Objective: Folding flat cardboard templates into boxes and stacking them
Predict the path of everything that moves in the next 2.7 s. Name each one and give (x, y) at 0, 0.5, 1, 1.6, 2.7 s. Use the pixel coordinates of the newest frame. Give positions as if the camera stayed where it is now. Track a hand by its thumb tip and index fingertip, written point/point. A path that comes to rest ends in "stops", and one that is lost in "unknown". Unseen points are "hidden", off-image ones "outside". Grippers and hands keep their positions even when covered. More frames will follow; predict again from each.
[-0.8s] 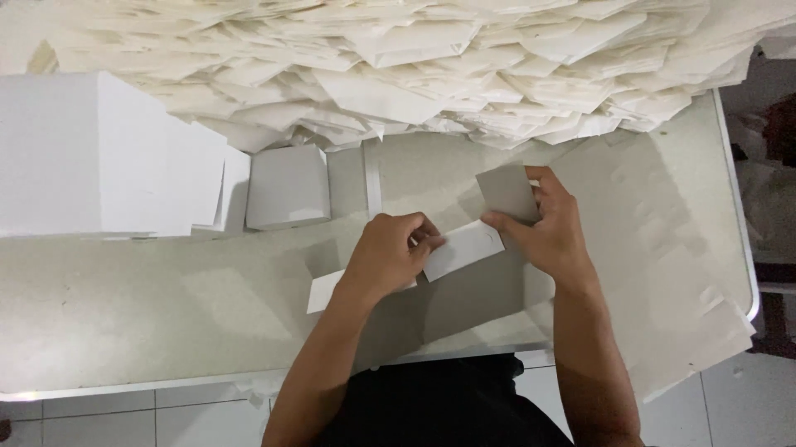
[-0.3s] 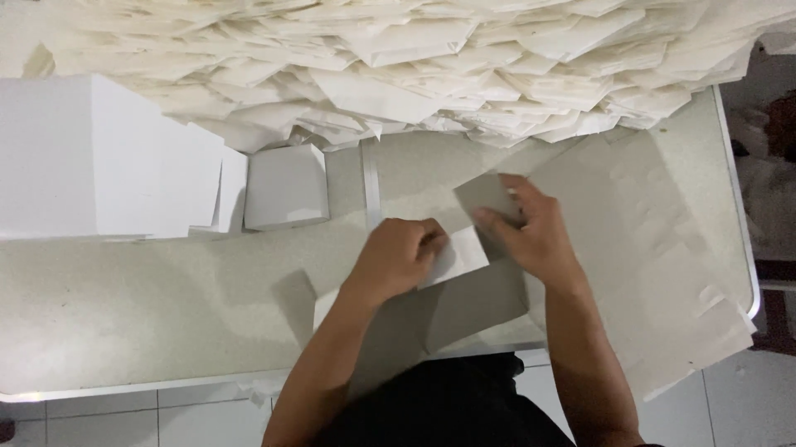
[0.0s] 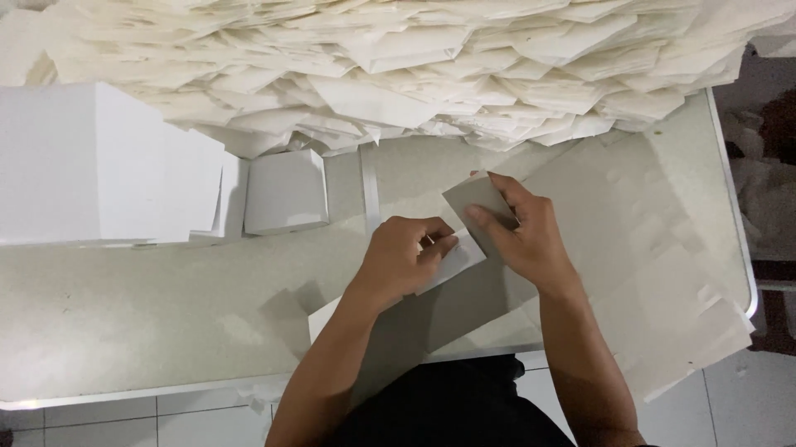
white and gray cardboard box template: (418, 310) (413, 311) (403, 289) (400, 292) (407, 304)
left hand: (446, 241)/(454, 247) (435, 220)/(443, 231) (435, 194)/(430, 185) (438, 220)/(457, 217) (446, 221)/(445, 229)
right hand: (468, 209)/(472, 182) (485, 208)/(485, 206) (470, 213)/(482, 209) (497, 185)/(486, 220) (472, 208)/(467, 222)

